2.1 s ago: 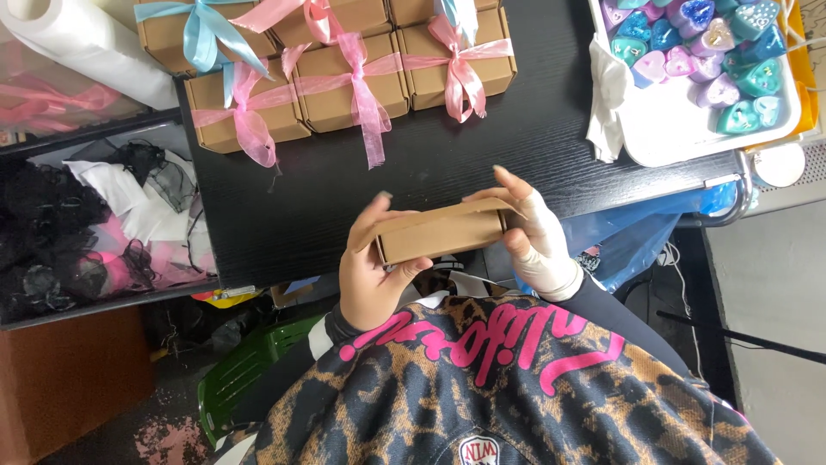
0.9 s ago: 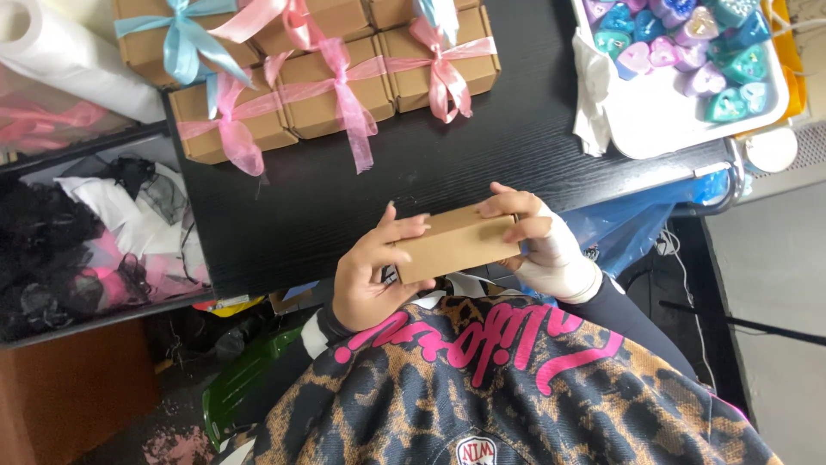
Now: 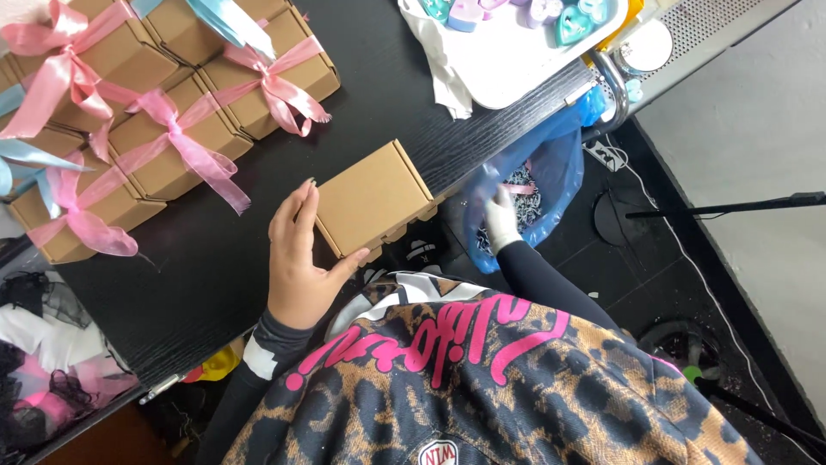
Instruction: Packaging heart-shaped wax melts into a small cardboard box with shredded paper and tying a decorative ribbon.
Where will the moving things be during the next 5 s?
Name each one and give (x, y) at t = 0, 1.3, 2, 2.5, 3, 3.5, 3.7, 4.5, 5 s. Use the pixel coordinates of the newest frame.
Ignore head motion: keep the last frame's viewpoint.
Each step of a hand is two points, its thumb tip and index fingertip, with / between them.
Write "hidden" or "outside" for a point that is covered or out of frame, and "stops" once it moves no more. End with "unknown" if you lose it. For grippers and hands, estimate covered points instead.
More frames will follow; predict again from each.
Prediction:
small brown cardboard box: (372, 199) (380, 195) (363, 184) stops
sheer pink ribbon: (520, 190) (528, 193) (500, 206) (405, 267) (367, 263) (360, 239) (408, 277) (364, 244) (277, 292)
left hand: (363, 252)/(314, 188) (372, 247)/(317, 185) (346, 239)/(301, 210) (371, 272)/(409, 255) (231, 326)/(243, 336) (186, 307)/(202, 319) (237, 332)/(244, 308) (261, 306)/(262, 281) (250, 303)/(263, 295)
right hand: (484, 197)/(485, 183) (492, 199)/(497, 198) (513, 232)/(510, 223) (424, 277)/(419, 278) (483, 206)/(491, 208) (527, 167)/(534, 171) (512, 203)/(522, 207) (457, 196)/(460, 193) (376, 221)/(324, 145)

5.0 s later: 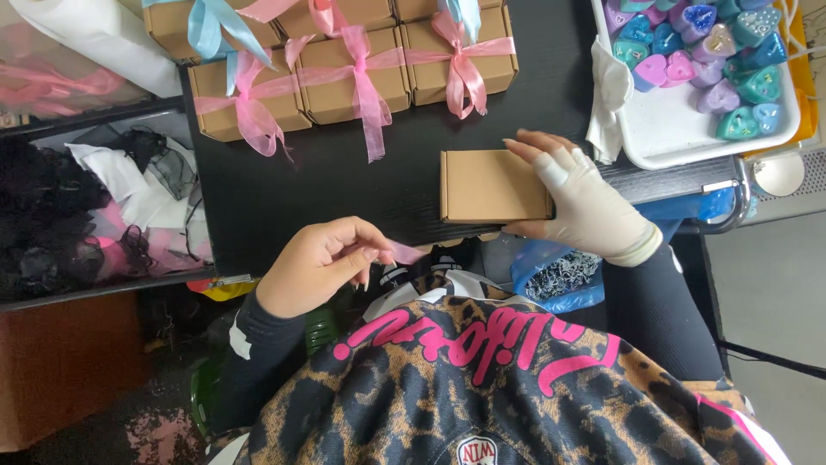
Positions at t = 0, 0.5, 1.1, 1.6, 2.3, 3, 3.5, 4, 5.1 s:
small brown cardboard box: (494, 186) (457, 183) (445, 236) (434, 241) (441, 212) (438, 194) (451, 222) (449, 227) (448, 219)
sheer pink ribbon: (407, 253) (428, 236) (461, 230) (489, 224) (500, 202) (518, 234) (529, 211) (535, 203) (497, 210)
left hand: (373, 252)/(385, 249) (421, 242)/(441, 223) (411, 242)/(420, 199) (406, 239)/(414, 194) (406, 204)/(364, 144) (539, 248)/(560, 150) (484, 285)/(505, 181) (466, 282)/(507, 205) (485, 256)/(497, 187)
right hand: (514, 228)/(513, 143) (459, 241)/(499, 149) (526, 212)/(453, 177) (493, 202)/(468, 157) (517, 187)/(498, 141) (492, 218)/(484, 213) (576, 167)/(544, 182) (592, 146)/(557, 163) (513, 306)/(484, 274)

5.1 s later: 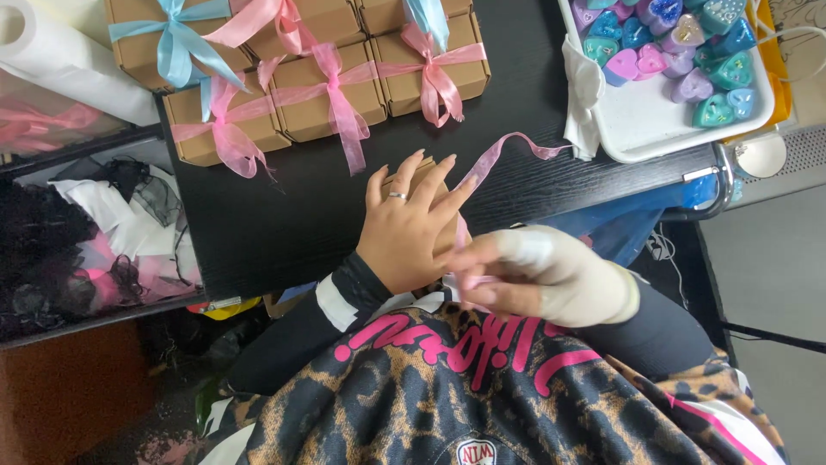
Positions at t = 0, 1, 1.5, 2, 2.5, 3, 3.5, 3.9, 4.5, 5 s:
small brown cardboard box: (429, 217) (440, 203) (450, 203) (455, 204) (466, 212) (480, 218) (502, 235) (465, 220) (426, 231) (420, 237)
sheer pink ribbon: (467, 207) (448, 223) (445, 207) (455, 207) (459, 217) (480, 226) (512, 239) (472, 226) (434, 235) (424, 241)
left hand: (466, 252)/(473, 183) (446, 208)/(432, 148) (422, 214)/(426, 171) (422, 219)/(433, 172) (426, 217)/(443, 174) (407, 213)/(414, 187) (377, 279)/(407, 265) (380, 235)/(420, 231) (358, 211)/(409, 204) (345, 214)/(411, 210)
right hand: (489, 301)/(458, 271) (458, 176)/(442, 124) (465, 172)/(468, 159) (493, 214)/(513, 208) (502, 232)/(505, 247) (534, 235)/(540, 246) (571, 230)/(591, 239) (529, 220)/(554, 229) (498, 242)/(491, 238) (485, 248)/(461, 235)

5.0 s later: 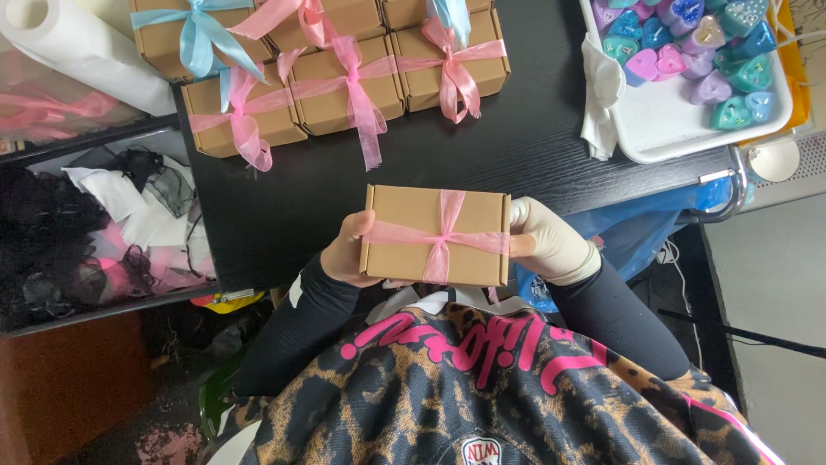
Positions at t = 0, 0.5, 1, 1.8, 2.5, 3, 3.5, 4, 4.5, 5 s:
small brown cardboard box: (436, 236) (437, 224) (455, 206) (453, 193) (449, 206) (449, 206) (449, 206) (449, 206) (449, 206) (451, 192)
sheer pink ribbon: (441, 240) (445, 228) (458, 207) (453, 197) (447, 198) (447, 204) (449, 205) (449, 201) (455, 198) (458, 210)
left hand: (363, 211)/(427, 209) (380, 199)/(427, 191) (444, 213)/(410, 157) (439, 220)/(425, 195) (393, 165)/(398, 129) (426, 198)/(409, 194) (448, 217)/(438, 200) (452, 212)/(438, 217) (455, 209)/(442, 216) (449, 201)/(440, 198)
right hand: (503, 248)/(477, 235) (508, 234)/(521, 236) (512, 218)/(528, 227) (500, 209)/(498, 221) (490, 215)/(479, 230) (491, 216)/(490, 234) (500, 210)/(494, 225) (483, 230)/(494, 233) (457, 239)/(467, 210) (489, 280)/(494, 263)

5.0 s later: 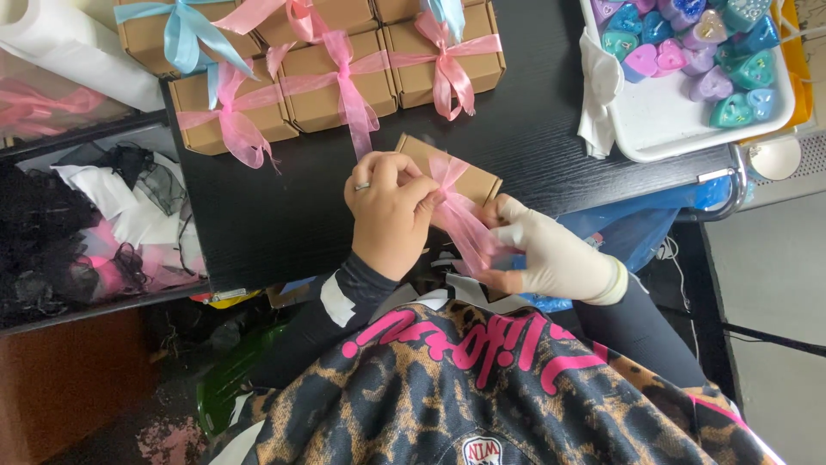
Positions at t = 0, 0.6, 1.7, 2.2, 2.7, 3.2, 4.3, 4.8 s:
small brown cardboard box: (445, 189) (457, 207) (459, 199) stops
sheer pink ribbon: (452, 207) (463, 221) (451, 214) (458, 212) (450, 207) stops
left hand: (443, 197)/(434, 194) (458, 216)/(446, 207) (424, 233)/(406, 184) (400, 218)/(382, 194) (401, 229)/(388, 208) (400, 216)/(418, 252) (414, 256)/(414, 246) (409, 219)/(406, 213)
right hand: (484, 277)/(489, 259) (559, 245)/(566, 248) (489, 222)/(494, 202) (505, 215)/(486, 213) (497, 232)/(457, 210) (507, 223)/(461, 209) (500, 222)/(465, 207) (497, 222)/(461, 206)

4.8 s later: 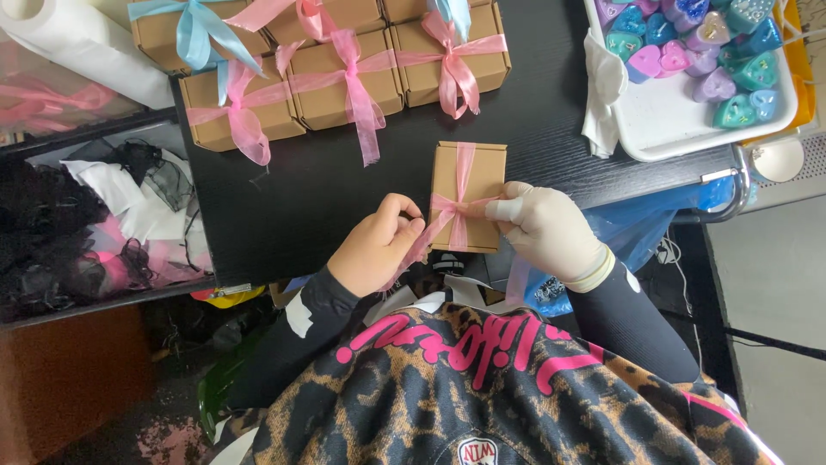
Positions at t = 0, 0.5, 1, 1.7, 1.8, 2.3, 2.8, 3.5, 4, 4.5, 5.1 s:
sheer pink ribbon: (457, 208) (456, 211) (462, 209) (464, 206) (466, 203) (465, 200) (478, 214) (468, 218) stops
left hand: (416, 221)/(412, 215) (421, 250)/(419, 248) (448, 223)/(473, 207) (466, 215)/(466, 193) (467, 214)/(471, 189) (460, 207)/(451, 197) (466, 218)/(466, 155) (461, 211)/(473, 189) (477, 221)/(476, 215) (475, 218)/(470, 189) (470, 219)/(464, 173)
right hand: (502, 225)/(468, 209) (501, 229)/(470, 215) (503, 229)/(474, 213) (499, 195)/(495, 173) (500, 194)/(496, 176) (504, 209)/(509, 183) (541, 183)/(530, 154) (461, 256)/(485, 232) (481, 219)/(514, 195) (478, 222)/(508, 187) (490, 215)/(496, 210)

